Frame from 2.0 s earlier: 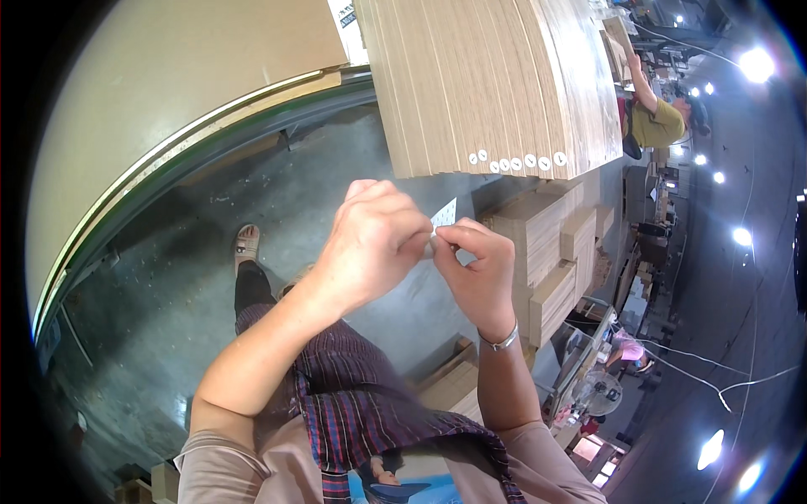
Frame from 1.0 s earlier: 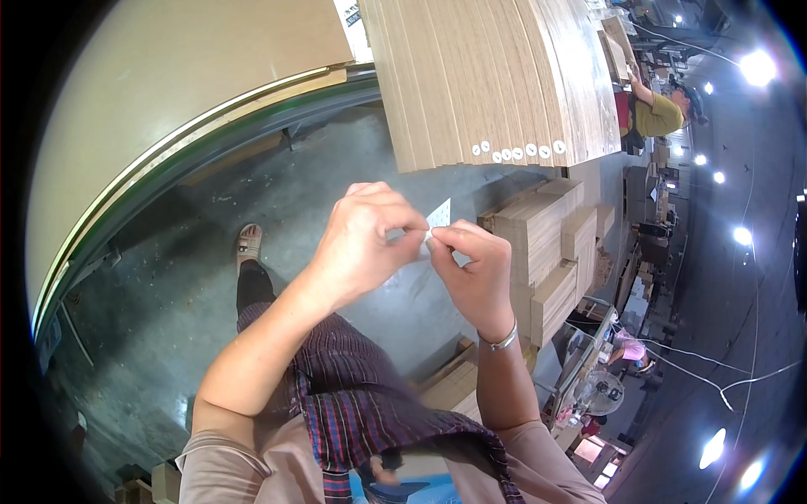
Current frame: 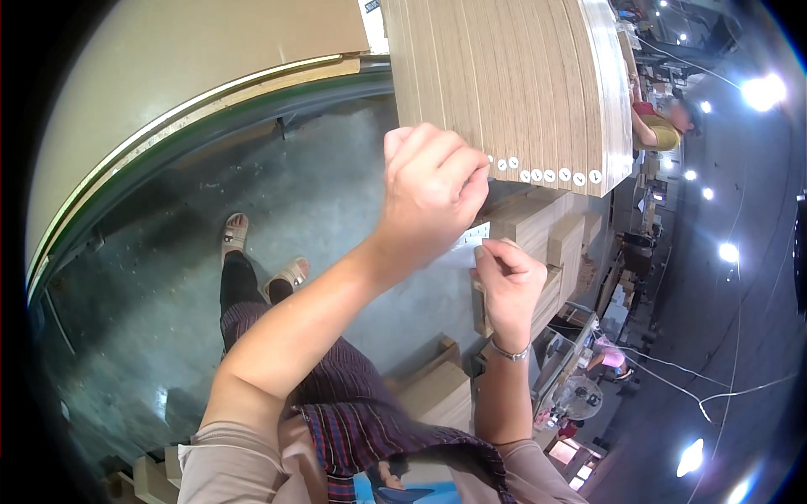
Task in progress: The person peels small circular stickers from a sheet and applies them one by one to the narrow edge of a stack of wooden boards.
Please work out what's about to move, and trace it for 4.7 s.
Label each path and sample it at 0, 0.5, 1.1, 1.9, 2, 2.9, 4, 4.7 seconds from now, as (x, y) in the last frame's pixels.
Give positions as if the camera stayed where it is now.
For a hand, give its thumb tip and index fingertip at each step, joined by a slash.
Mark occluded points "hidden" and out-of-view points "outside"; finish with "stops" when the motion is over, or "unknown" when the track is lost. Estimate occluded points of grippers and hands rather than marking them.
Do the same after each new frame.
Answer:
white sticker sheet: (463, 248) (465, 249) (459, 243) (475, 237) (475, 236) (462, 235) (469, 235) (471, 221)
left hand: (476, 171)/(479, 169) (475, 183)/(484, 173) (454, 221)/(467, 203) (452, 248)/(461, 240) (452, 249)/(459, 241) (443, 246)/(448, 238) stops

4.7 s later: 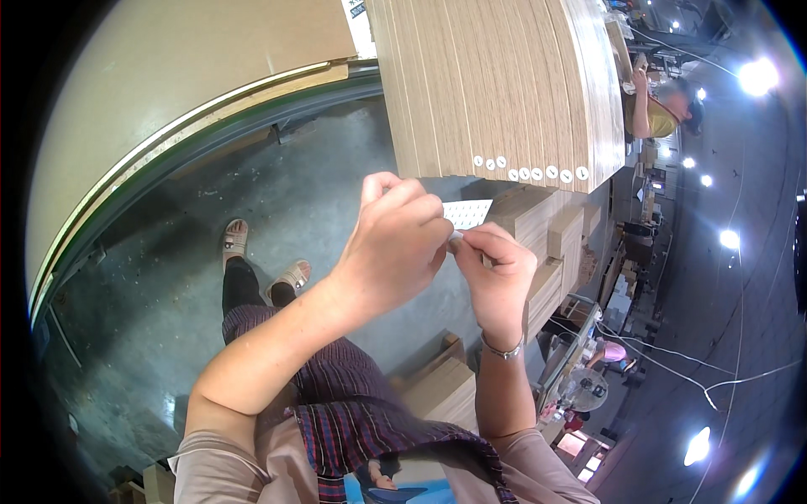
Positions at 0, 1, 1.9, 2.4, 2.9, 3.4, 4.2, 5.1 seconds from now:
white sticker sheet: (463, 219) (460, 224) (456, 234) (468, 238) (467, 240) (462, 239) (430, 295) (433, 304)
small round white sticker: hidden hidden (453, 186) (463, 160) (467, 162) hidden hidden hidden
left hand: (433, 241)/(444, 236) (437, 244)/(446, 236) (439, 193)/(440, 191) (456, 172)/(453, 173) (459, 177)/(459, 176) (448, 188)/(463, 173) (420, 163)/(416, 164) (432, 154)/(423, 156)
right hand: (460, 244)/(460, 235) (460, 247)/(461, 239) (465, 245)/(465, 241) (476, 247)/(476, 245) (471, 251)/(471, 249) (464, 262)/(464, 261) (446, 300)/(444, 296) (450, 308)/(448, 302)

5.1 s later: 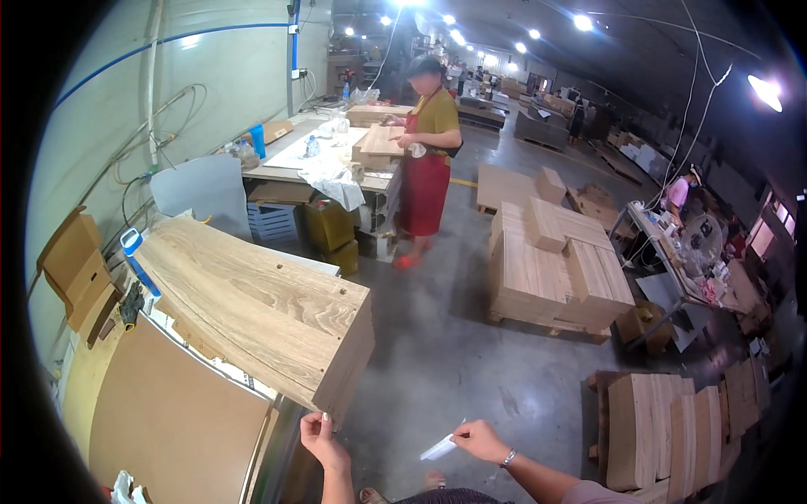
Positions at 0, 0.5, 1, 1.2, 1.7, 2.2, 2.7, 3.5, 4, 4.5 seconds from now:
white sticker sheet: (441, 447) (443, 452) (438, 454) (429, 438) (385, 450) (347, 457) outside (331, 499) (307, 484) (306, 471)
left hand: (325, 413)/(324, 418) (315, 409)/(317, 410) (345, 422)/(340, 423) (407, 453)/(408, 446) (375, 465)/(374, 463) (358, 469)/(363, 466) (305, 490)/(304, 484) (310, 486)/(308, 479) (282, 466)/(280, 461) (287, 453)/(286, 449)
right hand: (453, 438)/(453, 435) (455, 443)/(456, 440) (455, 444)/(454, 442) (441, 437)/(438, 435) (407, 452)/(400, 431) (369, 485)/(356, 455) (325, 493)/(323, 486) (337, 486)/(336, 480) (311, 468)/(309, 462) (315, 455)/(315, 453)

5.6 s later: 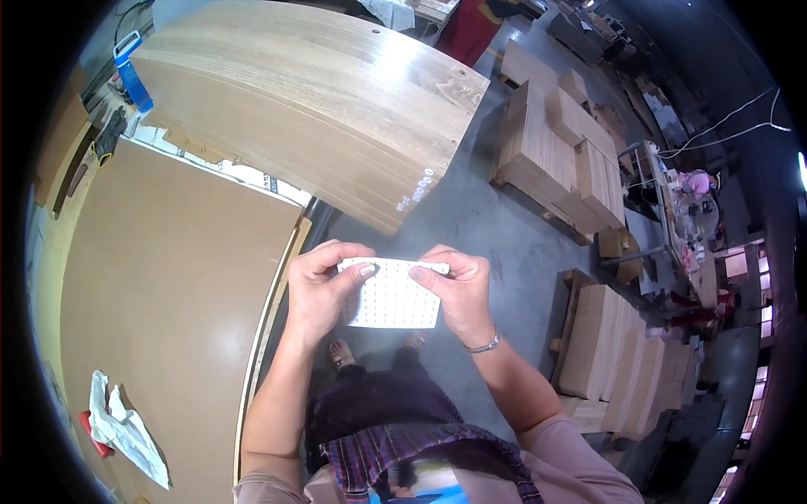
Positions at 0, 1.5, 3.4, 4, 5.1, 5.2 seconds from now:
white sticker sheet: (395, 292) (397, 287) (408, 272) (415, 275) (457, 257) (457, 259)
left hand: (372, 268)/(371, 255) (369, 288)/(371, 281) (379, 250)/(376, 241) (391, 256)/(385, 251) (408, 213)/(406, 215) (407, 212)/(404, 214)
right hand: (413, 270)/(413, 270) (416, 282)/(413, 268) (422, 246)/(421, 246) (423, 248)/(424, 247) (450, 227)/(452, 229) (449, 228)/(451, 230)

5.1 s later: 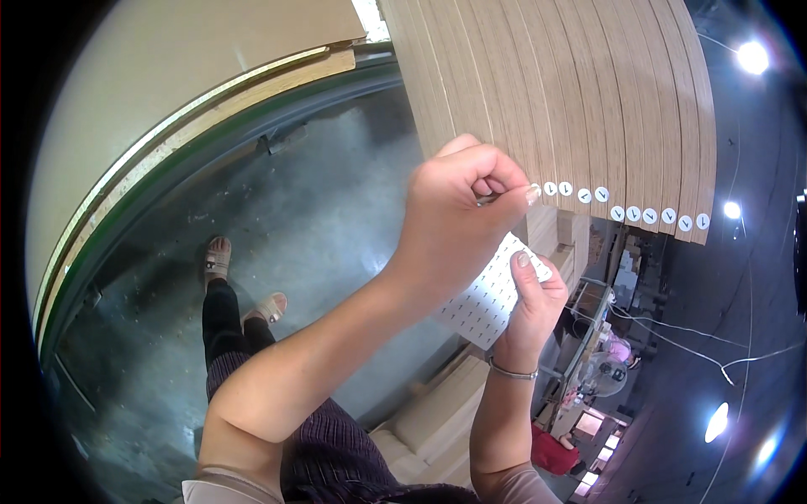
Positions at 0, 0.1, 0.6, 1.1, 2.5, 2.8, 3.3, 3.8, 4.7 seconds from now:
white sticker sheet: (489, 295) (488, 296) (464, 288) (452, 293) (362, 281) (365, 287) (403, 341) (379, 336) (382, 207)
left hand: (523, 196)/(520, 195) (525, 194)/(519, 193) (465, 206)/(443, 206) (435, 246)/(436, 234) (340, 246)/(339, 237) (334, 246)/(337, 229) (246, 433)/(221, 418) (232, 432)/(229, 414) (428, 136)/(457, 102)
right hand: (518, 253)/(512, 256) (516, 253)/(509, 255) (500, 261)/(496, 258) (484, 264)/(483, 261) (383, 257)/(384, 247) (391, 261)/(392, 253) (430, 323)/(429, 318) (404, 312)/(404, 304) (411, 206)/(413, 195)

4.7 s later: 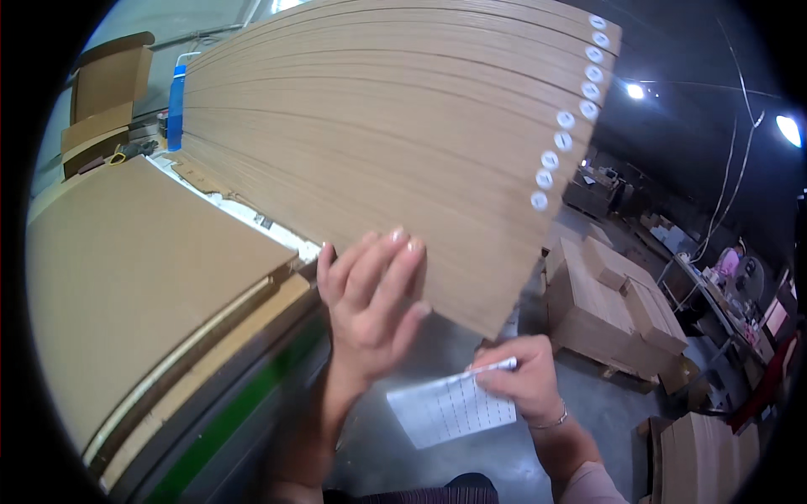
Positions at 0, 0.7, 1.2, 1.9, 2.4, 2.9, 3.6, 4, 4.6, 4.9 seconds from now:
white sticker sheet: (454, 404) (455, 417) (476, 416) (475, 445) (478, 444) (466, 430) (483, 420) (481, 422) (483, 426) (482, 432)
small round white sticker: hidden hidden hidden hidden hidden (520, 222) (518, 203) stops
left hand: (425, 302)/(413, 247) (424, 356)/(435, 331) (458, 381)/(462, 367) (471, 408)/(474, 408) (467, 401)/(476, 410) (509, 219)/(497, 216) (492, 206)/(474, 207) (500, 380)/(504, 372) (489, 380)/(491, 375) (483, 383)/(489, 383)
right hand: (478, 378)/(470, 367) (492, 379)/(476, 371) (509, 388)/(509, 363) (493, 410)/(491, 407) (500, 393)/(493, 396) (515, 386)/(502, 393) (539, 378)/(522, 381) (534, 375)/(515, 376) (514, 383)/(506, 380) unknown

